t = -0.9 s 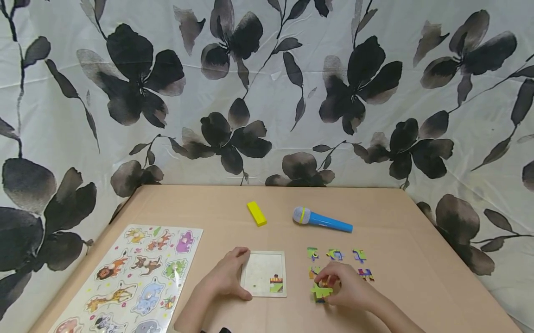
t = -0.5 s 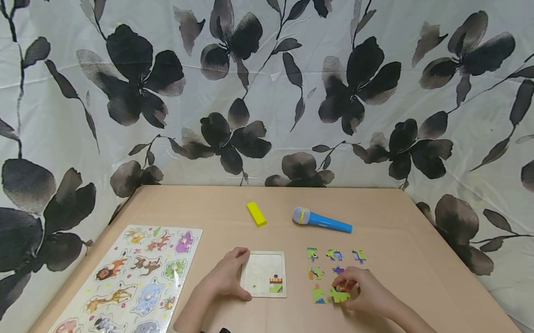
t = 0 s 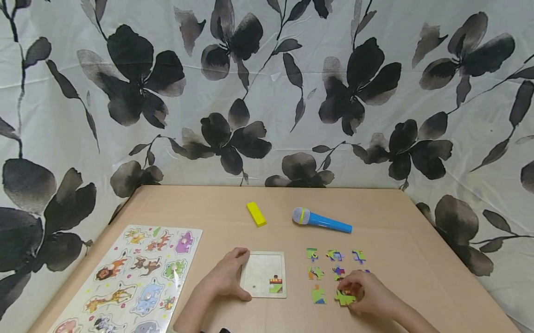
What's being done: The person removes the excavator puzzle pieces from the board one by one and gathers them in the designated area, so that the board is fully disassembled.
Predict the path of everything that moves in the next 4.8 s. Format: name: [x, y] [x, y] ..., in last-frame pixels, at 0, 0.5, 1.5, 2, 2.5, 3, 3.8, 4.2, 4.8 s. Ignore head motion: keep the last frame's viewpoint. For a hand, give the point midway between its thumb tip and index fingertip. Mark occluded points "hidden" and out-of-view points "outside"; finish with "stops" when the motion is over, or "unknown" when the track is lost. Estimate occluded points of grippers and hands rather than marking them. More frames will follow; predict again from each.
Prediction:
green and red corner jigsaw piece: [276, 285] [276, 285] [276, 285] [276, 285] [276, 285] [275, 285] [282, 284] [313, 286] [358, 294]
right hand: [341, 303] [342, 303] [317, 292] [290, 289] [275, 287] [274, 289] [281, 286] [313, 288] [355, 295]

